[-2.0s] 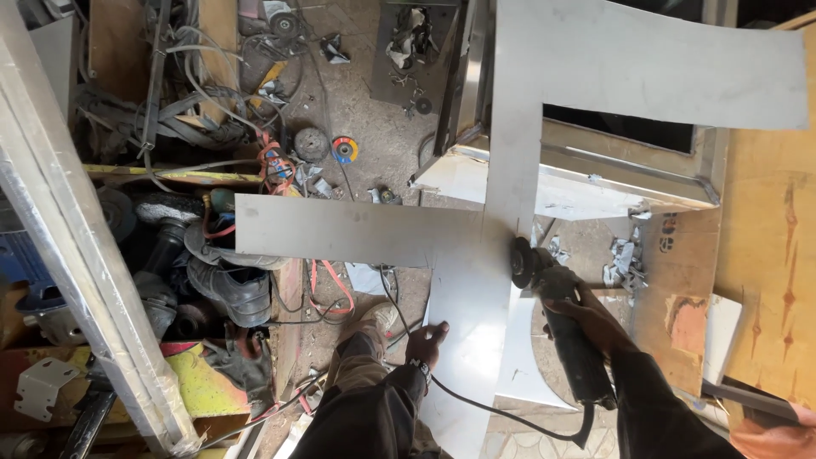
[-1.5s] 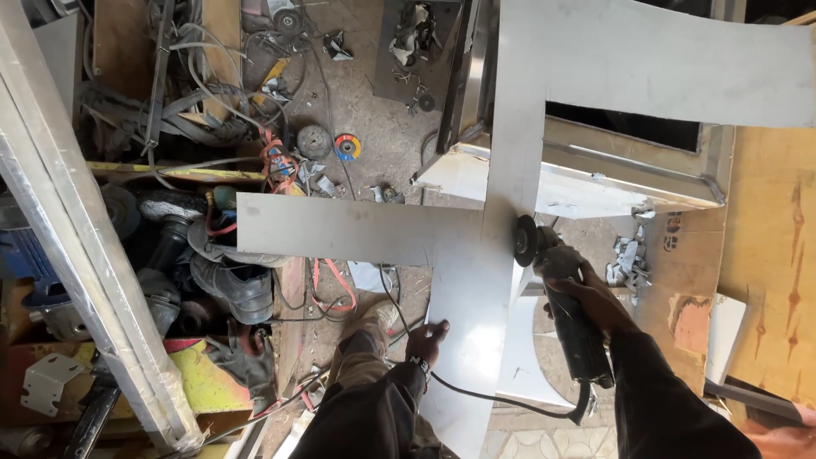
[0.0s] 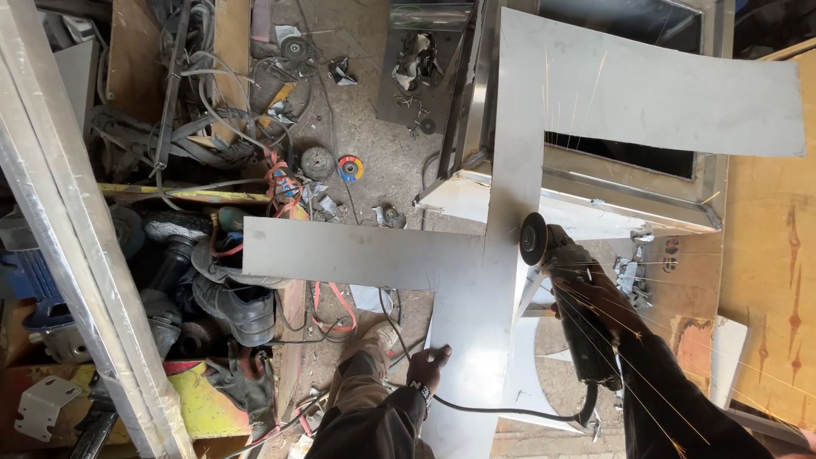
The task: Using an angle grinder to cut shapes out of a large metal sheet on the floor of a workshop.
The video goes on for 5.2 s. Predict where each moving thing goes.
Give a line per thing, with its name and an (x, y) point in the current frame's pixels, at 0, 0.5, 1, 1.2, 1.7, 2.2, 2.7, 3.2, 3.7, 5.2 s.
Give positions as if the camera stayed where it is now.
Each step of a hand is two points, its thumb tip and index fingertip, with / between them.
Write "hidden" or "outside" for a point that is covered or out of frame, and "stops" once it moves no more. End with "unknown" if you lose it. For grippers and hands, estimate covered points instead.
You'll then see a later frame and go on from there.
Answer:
angle grinder: (575, 298) (573, 303) (575, 291) (577, 287) (577, 288) (576, 285) (570, 291) (571, 286) (571, 277) (565, 281)
right hand: (560, 282)/(564, 262) (556, 288)/(566, 264) (558, 275)/(567, 253) (561, 273)/(565, 253) (559, 274)/(569, 249) (557, 268)/(567, 245) (553, 277)/(562, 252) (553, 272)/(562, 245) (552, 262)/(562, 245) (546, 267)/(555, 245)

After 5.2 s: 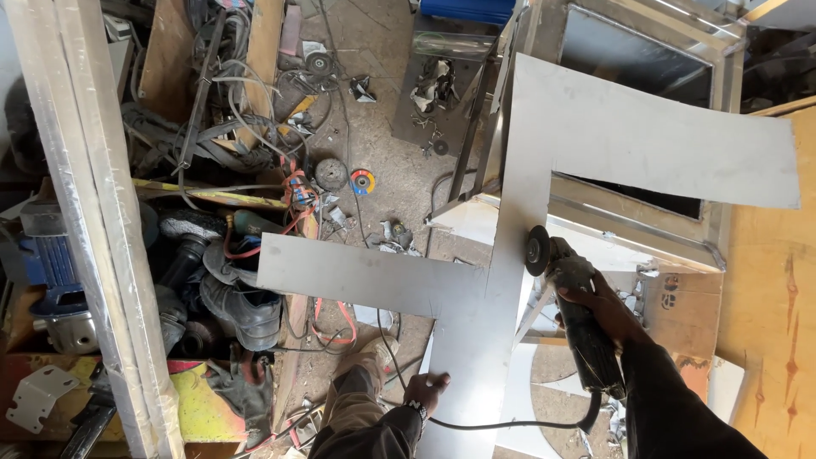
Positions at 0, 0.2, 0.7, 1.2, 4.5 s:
angle grinder: (580, 309) (578, 309) (583, 301) (579, 306) (618, 332)
large metal sheet with branching arms: (502, 272) (503, 271) (502, 274) (502, 274) (639, 146)
left hand: (450, 376)/(444, 386) (449, 376)/(446, 385) (449, 378)/(444, 389) (449, 377)/(446, 386) (274, 68)/(278, 45)
right hand: (563, 294)/(571, 273) (562, 294)/(570, 274) (567, 285)/(573, 265) (561, 291)/(569, 269) (644, 325)/(609, 303)

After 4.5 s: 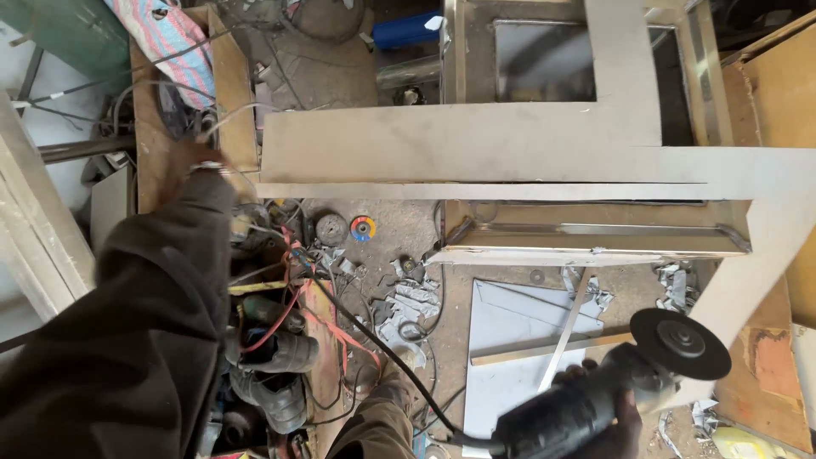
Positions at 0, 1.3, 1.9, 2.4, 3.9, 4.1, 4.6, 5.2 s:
angle grinder: (599, 395) outside outside outside outside outside outside outside
large metal sheet with branching arms: (612, 143) (599, 170) (576, 154) (577, 168) (580, 172) (583, 173) stops
long narrow sheet metal strip: (478, 191) (578, 204) (509, 215) (523, 204) (548, 199) stops
left hand: (234, 177)/(233, 155) (583, 130)/(559, 111) (538, 133)/(520, 132) (534, 135)/(514, 141) (542, 137)/(525, 132) stops
right hand: (623, 386)/(587, 358) outside outside outside/(807, 200) (799, 188)/(789, 185) (796, 191)/(791, 186) (794, 198)/(789, 193) (792, 200)/(791, 193)

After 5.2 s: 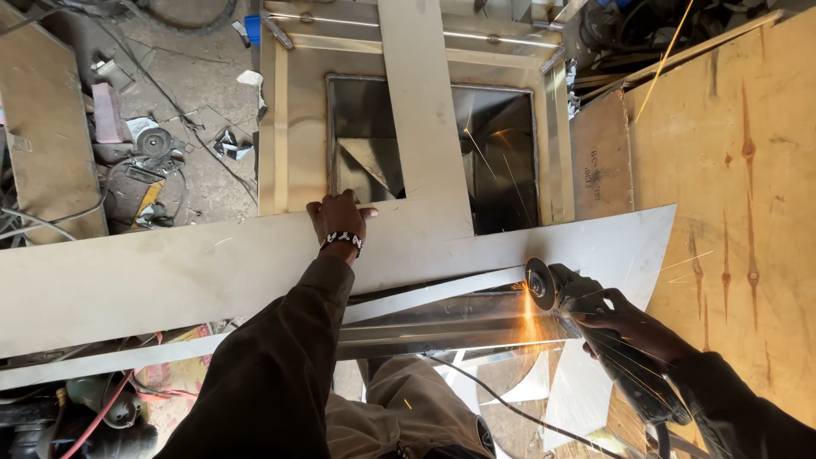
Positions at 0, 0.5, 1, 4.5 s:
angle grinder: (603, 337) (600, 337) (602, 326) outside
left hand: (371, 210)/(358, 209) (369, 210)/(359, 209) (371, 210)/(360, 207) outside
right hand: (581, 321)/(589, 303) (577, 319)/(582, 304) (581, 312)/(585, 295) outside

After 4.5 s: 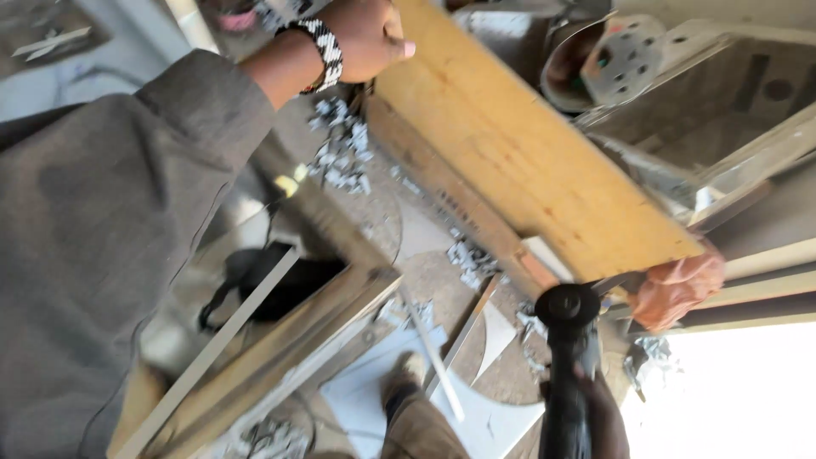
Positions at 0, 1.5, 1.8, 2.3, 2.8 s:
angle grinder: (570, 370) (223, 383) (231, 402) outside outside
left hand: (409, 47)/(392, 54) outside/(232, 422) outside/(236, 448) outside outside
right hand: (566, 371)/(560, 357) (166, 386)/(213, 366) (190, 392)/(225, 384) (276, 449)/(307, 440) outside

